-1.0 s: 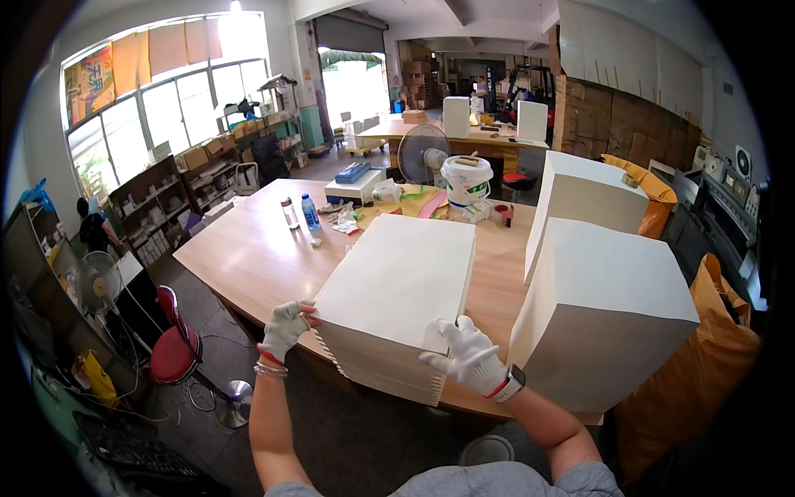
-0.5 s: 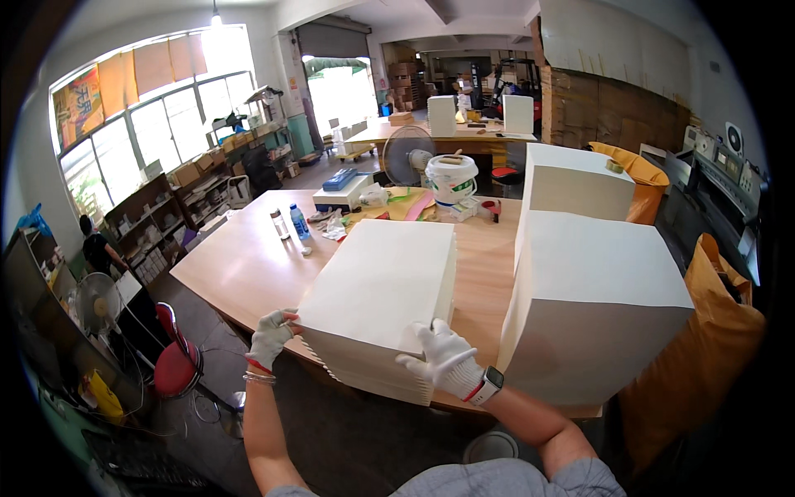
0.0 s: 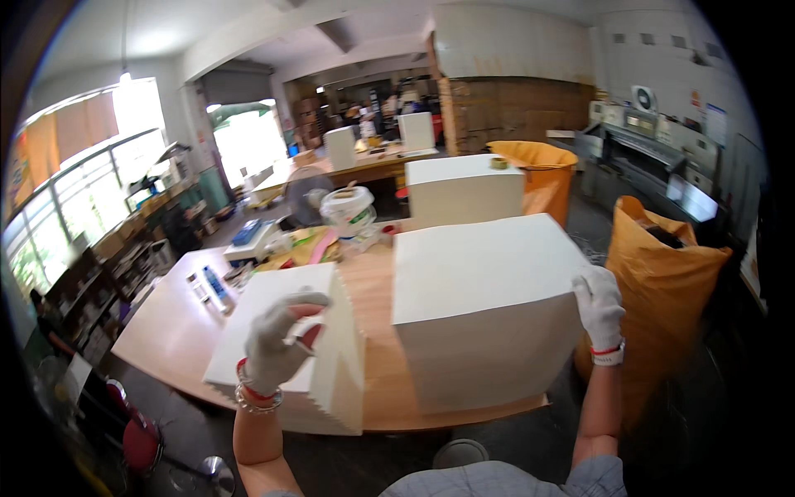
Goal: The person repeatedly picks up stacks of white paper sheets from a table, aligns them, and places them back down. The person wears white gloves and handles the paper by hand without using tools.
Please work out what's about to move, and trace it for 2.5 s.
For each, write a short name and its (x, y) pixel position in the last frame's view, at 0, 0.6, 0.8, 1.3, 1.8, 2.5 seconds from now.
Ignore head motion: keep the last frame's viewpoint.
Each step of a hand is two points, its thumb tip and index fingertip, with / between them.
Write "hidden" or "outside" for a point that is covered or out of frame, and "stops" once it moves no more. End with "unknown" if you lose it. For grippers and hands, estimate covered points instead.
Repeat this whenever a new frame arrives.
batch of white paper sheets: (487, 267) (486, 251) (480, 248) stops
left hand: (315, 329)/(314, 310) (523, 288)/(525, 284) (523, 288)/(522, 284) (515, 292)/(519, 281) (529, 297)/(534, 277) (531, 294)/(537, 275)
right hand: (576, 278)/(576, 272) (568, 244)/(571, 246) (557, 240)/(569, 249) (576, 248)/(577, 238) stops

